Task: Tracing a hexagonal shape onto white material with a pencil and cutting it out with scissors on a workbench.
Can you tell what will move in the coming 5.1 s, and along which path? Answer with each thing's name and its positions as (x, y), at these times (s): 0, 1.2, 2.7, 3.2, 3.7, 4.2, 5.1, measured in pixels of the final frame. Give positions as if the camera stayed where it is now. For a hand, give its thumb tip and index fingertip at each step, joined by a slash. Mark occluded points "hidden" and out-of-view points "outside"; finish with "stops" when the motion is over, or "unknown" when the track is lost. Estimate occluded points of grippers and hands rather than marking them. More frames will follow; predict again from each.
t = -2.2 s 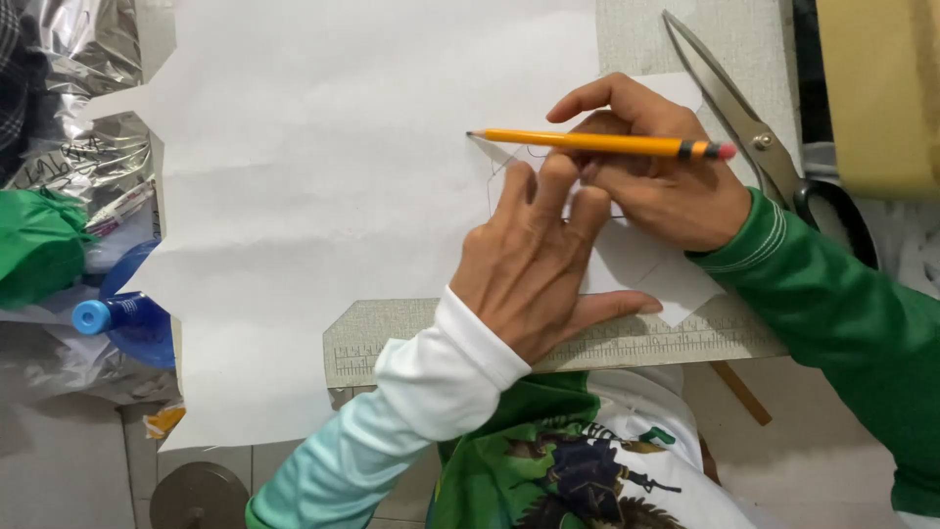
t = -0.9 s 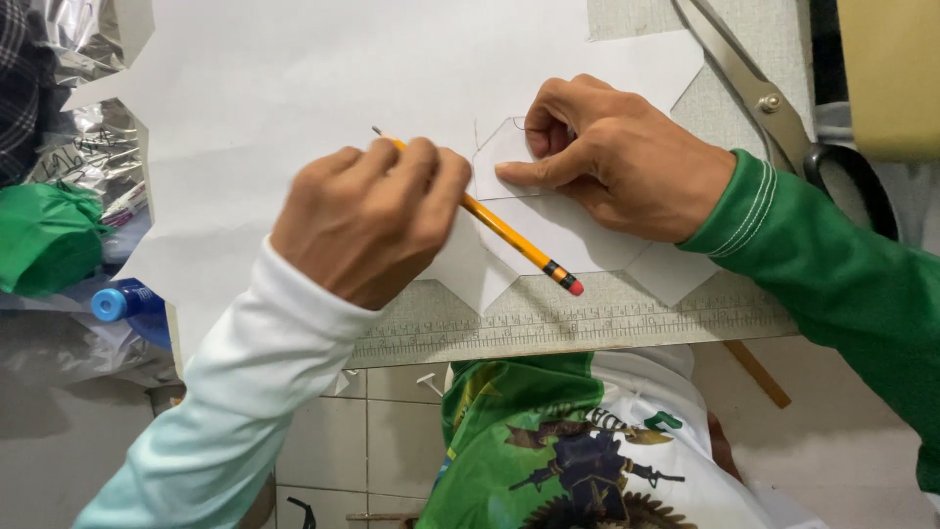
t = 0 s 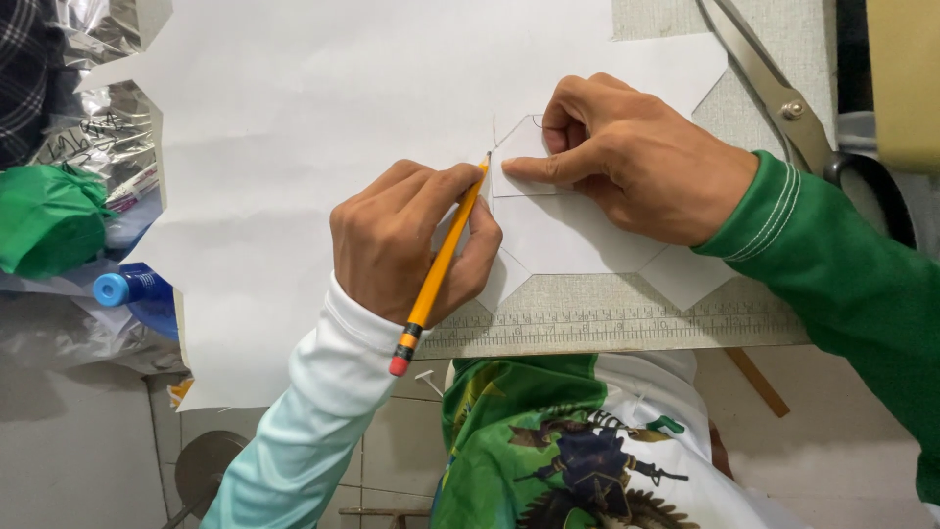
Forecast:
yellow pencil: (442, 264) (413, 254) outside outside stops
small white paper template: (538, 151) (676, 103) (725, 136) (725, 136) (707, 128) outside outside
left hand: (466, 198)/(475, 180) (442, 207)/(427, 161) (603, 275)/(615, 266) (599, 263)/(605, 257) (607, 264)/(612, 254) (600, 268)/(604, 254) (602, 261)/(608, 246)
right hand: (557, 171)/(502, 175) (713, 152)/(666, 91) outside outside (756, 204)/(755, 204) outside outside

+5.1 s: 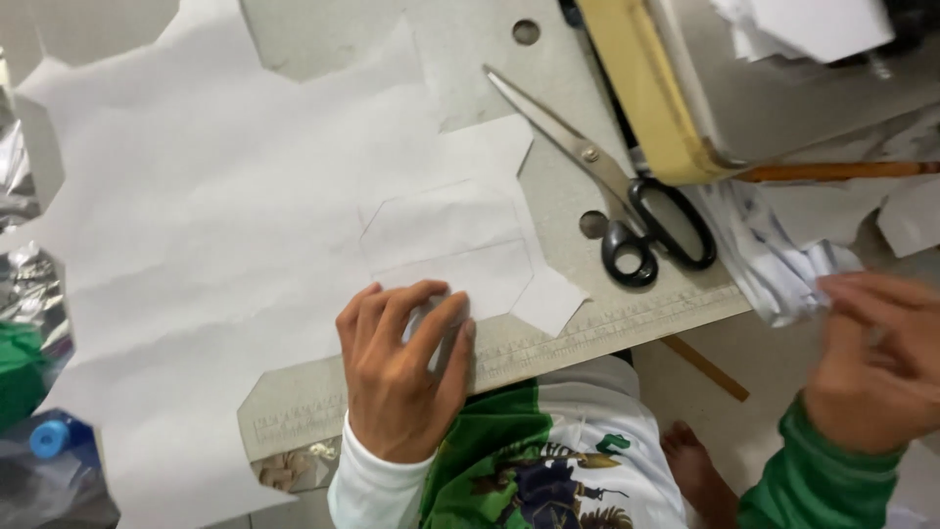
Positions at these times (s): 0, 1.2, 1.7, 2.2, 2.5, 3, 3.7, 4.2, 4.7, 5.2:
black-handled scissors: (601, 165) (652, 335) (618, 406) (590, 364) (581, 358) (580, 354) (588, 360) (591, 363) (586, 350) (584, 355)
large white sheet of material: (250, 242) (260, 284) (307, 334) (312, 319) stops
left hand: (467, 319)/(464, 307) (457, 318)/(481, 223) (497, 305)/(476, 188) (498, 292)/(482, 202) (496, 292)/(482, 205) (498, 291)/(484, 204) (499, 292)/(487, 207) (499, 293)/(489, 210) (502, 301)/(494, 217) (502, 305)/(493, 220)
right hand: (852, 280)/(834, 282) (706, 422)/(682, 310) (690, 523)/(644, 431) (635, 470)/(625, 390) (612, 472)/(617, 382) (606, 472)/(617, 378) (615, 488)/(623, 389) (619, 501)/(626, 400) (609, 475)/(621, 379) (623, 474)/(619, 387)

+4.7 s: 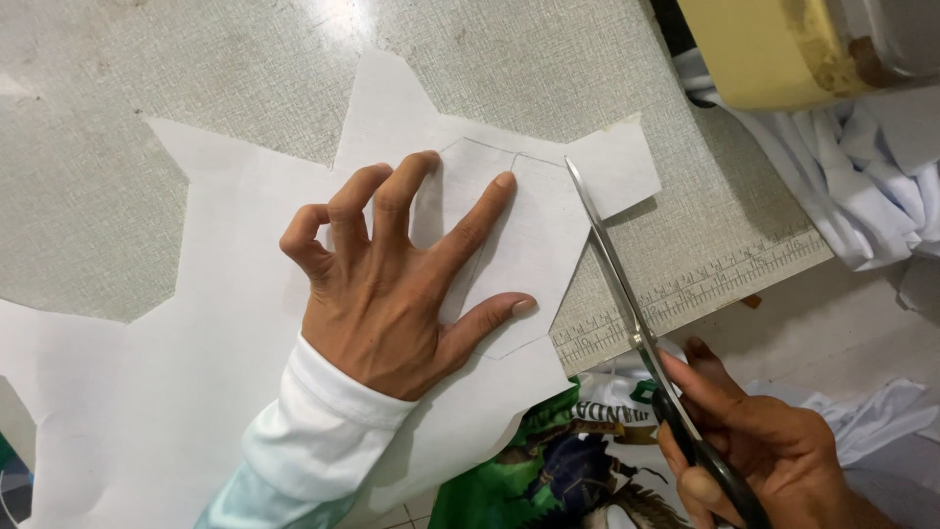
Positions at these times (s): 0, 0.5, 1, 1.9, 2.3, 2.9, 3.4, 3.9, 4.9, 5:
black-handled scissors: (645, 342) (642, 345) (638, 337) (673, 302) (673, 306) (662, 411) (677, 375) (721, 384) (702, 388) (699, 389)
large white sheet of material: (286, 342) (286, 342) (286, 342) (147, 231) (136, 242) (185, 224) (200, 223) (186, 229) (180, 251) (180, 251)
left hand: (533, 304)/(503, 182) (533, 307)/(502, 186) (537, 316)/(509, 192) (419, 213)/(388, 83) (353, 264)/(311, 126) (401, 291)/(385, 142) (420, 290)/(355, 166) (422, 332)/(354, 158) (425, 395)/(381, 169) (422, 408)/(394, 187)
right hand: (677, 473)/(672, 351) (691, 467)/(670, 360) (663, 466)/(660, 351) (709, 419)/(695, 307) (724, 421)/(696, 303) (733, 516)/(680, 393) (732, 458)/(691, 376) (794, 472)/(740, 381) unknown

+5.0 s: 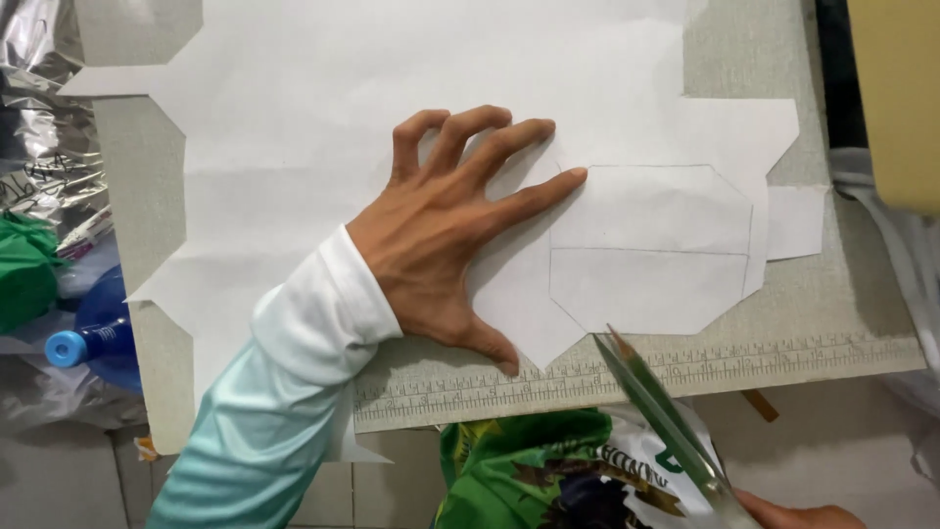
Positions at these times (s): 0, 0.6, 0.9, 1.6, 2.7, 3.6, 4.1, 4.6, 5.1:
black-handled scissors: (709, 478) (717, 483) (728, 500) (702, 470) (705, 455) (698, 451) (701, 456) (700, 455) (707, 459)
left hand: (508, 385)/(578, 178) (519, 378)/(577, 201) (530, 381)/(578, 221) (531, 385)/(580, 228) (545, 366)/(590, 200) (547, 370)/(591, 198) stops
right hand: (903, 519)/(829, 439) outside/(748, 489) outside/(763, 509) outside/(730, 471) outside/(738, 463) outside/(723, 449) (841, 519)/(722, 453) (829, 508)/(720, 451) (818, 525)/(737, 461)

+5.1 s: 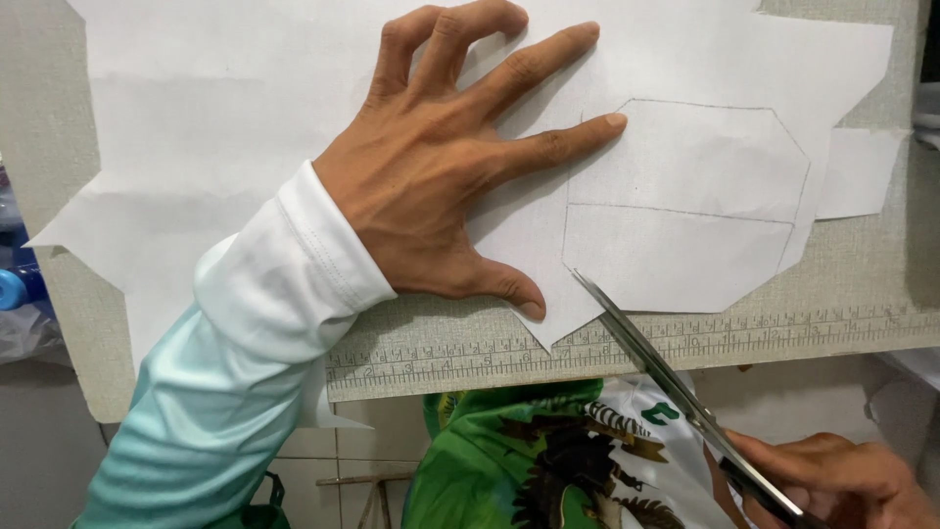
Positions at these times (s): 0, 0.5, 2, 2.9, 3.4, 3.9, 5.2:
black-handled scissors: (705, 422) (721, 423) (745, 419) (739, 419) (750, 455) (740, 436) (731, 442)
large white sheet of material: (357, 100) (357, 100) (357, 100) (357, 197) (426, 209) (413, 207) (418, 191)
left hand: (547, 339)/(617, 125) (543, 327)/(619, 124) (540, 324)/(617, 118) (592, 333)/(619, 118) (678, 358)/(626, 148) (678, 352)/(623, 149) (686, 344)/(575, 141)
right hand: (823, 496)/(734, 423) (830, 524)/(745, 431) (811, 457)/(792, 478) outside/(769, 413) outside/(769, 453) outside/(767, 455) outside/(759, 459)

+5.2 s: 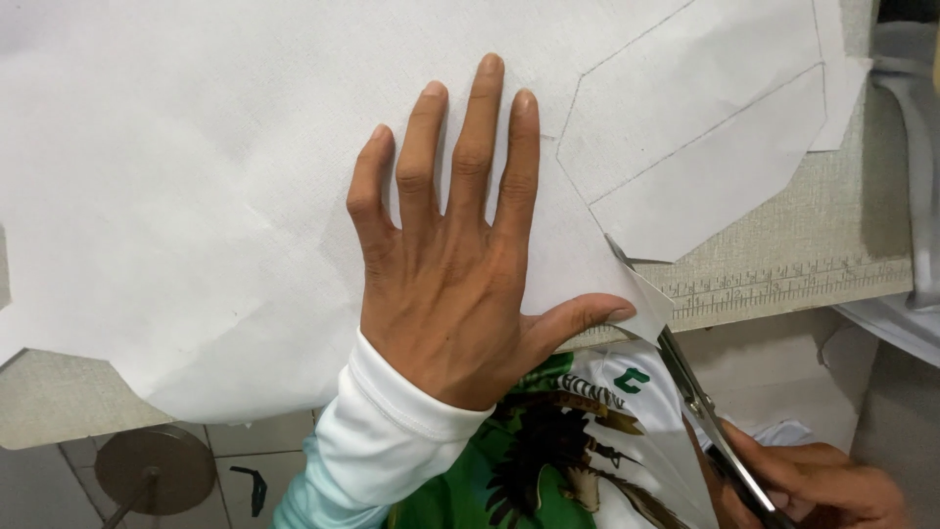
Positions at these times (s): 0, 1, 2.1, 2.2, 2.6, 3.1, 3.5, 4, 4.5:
black-handled scissors: (701, 406) (697, 398) (694, 384) (692, 381) (692, 380) (685, 370) (688, 371) (686, 363) (683, 364)
left hand: (652, 314)/(525, 99) (653, 316)/(526, 103) (649, 328)/(528, 113) (649, 326)/(529, 114) (650, 323)/(529, 116) (650, 328)/(534, 118) stops
right hand: (785, 521)/(727, 420) (790, 521)/(731, 414) (746, 514)/(720, 386) (748, 519)/(714, 385) (766, 506)/(714, 392) (747, 499)/(713, 376) (747, 516)/(721, 378) (740, 495)/(717, 370) (731, 492)/(713, 372)

